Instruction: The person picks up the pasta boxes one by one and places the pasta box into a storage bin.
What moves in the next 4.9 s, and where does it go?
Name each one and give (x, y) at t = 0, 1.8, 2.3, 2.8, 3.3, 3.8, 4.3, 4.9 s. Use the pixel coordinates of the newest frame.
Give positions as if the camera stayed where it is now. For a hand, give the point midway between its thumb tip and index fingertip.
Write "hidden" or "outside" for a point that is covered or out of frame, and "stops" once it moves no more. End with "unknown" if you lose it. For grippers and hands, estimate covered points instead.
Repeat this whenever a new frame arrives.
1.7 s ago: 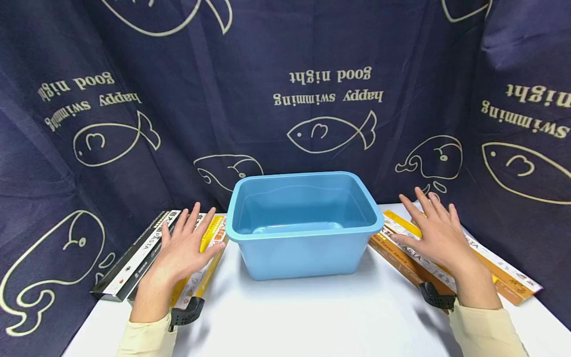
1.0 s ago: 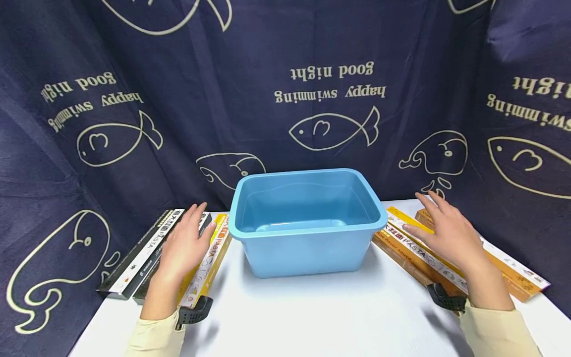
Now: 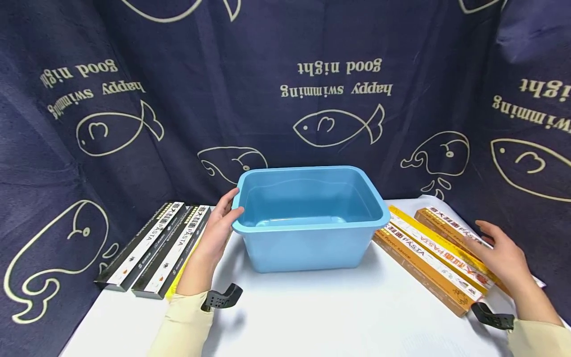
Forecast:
orange-brown and white pasta box: (469, 241) hidden hidden hidden (476, 234) (478, 230) (472, 222) (471, 205)

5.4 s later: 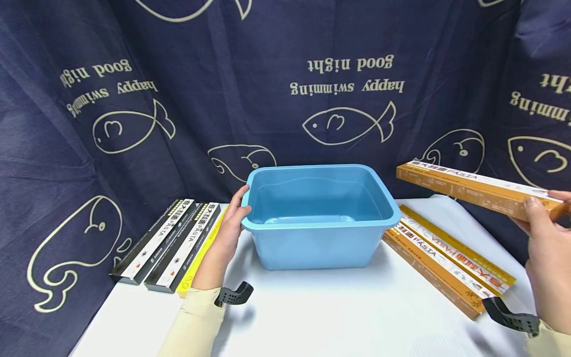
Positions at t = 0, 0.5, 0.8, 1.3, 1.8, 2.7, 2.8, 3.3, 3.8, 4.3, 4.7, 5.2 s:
orange-brown and white pasta box: (475, 188) (454, 180) (442, 178) (415, 183) (385, 190) (338, 200) (335, 201) (325, 206) (322, 211) stops
right hand: (541, 194) (525, 184) (516, 182) (485, 182) (449, 182) (390, 182) (386, 183) (369, 188) (356, 194) (350, 200) (343, 202) (345, 202)

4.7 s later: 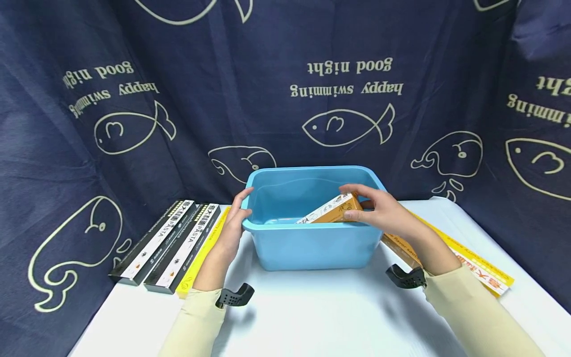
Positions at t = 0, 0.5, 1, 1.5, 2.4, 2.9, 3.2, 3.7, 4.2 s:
right hand: (343, 202) (345, 203) (347, 204) (347, 202) (366, 189) (391, 193) (399, 197) (405, 206) (414, 213)

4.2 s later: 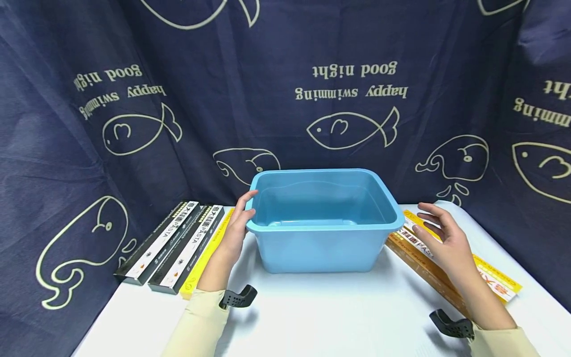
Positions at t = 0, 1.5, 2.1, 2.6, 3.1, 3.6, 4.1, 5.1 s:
yellow and white pasta box: (476, 264) (476, 264) (476, 264) (476, 264) (476, 264) (447, 247) stops
right hand: (419, 216) (458, 230) (473, 242) (473, 254) (478, 262) (479, 267) (485, 274) (495, 266)

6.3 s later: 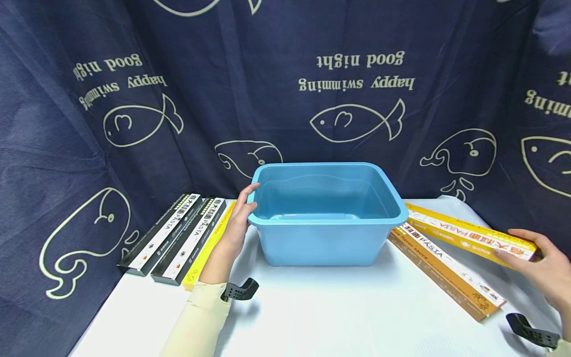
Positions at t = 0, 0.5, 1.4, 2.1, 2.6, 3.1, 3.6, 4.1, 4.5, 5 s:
yellow and white pasta box: (467, 232) (468, 226) (467, 224) (470, 214) (470, 197) (464, 187) (457, 175) (434, 173) (415, 174) (392, 179)
right hand: (505, 240) (515, 234) (515, 229) (524, 219) (532, 205) unknown

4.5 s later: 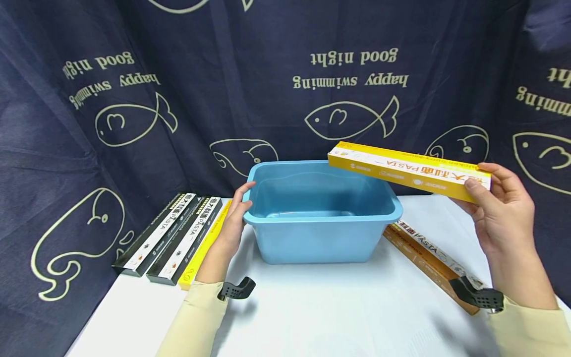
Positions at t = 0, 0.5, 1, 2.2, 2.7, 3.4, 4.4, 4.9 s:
yellow and white pasta box: (409, 171) (387, 176) (368, 179) (340, 190) (336, 194) (331, 196) (315, 196) (312, 195)
right hand: (472, 173) (443, 174) (421, 172) (377, 172) (362, 175) (359, 176) (350, 177) (353, 176)

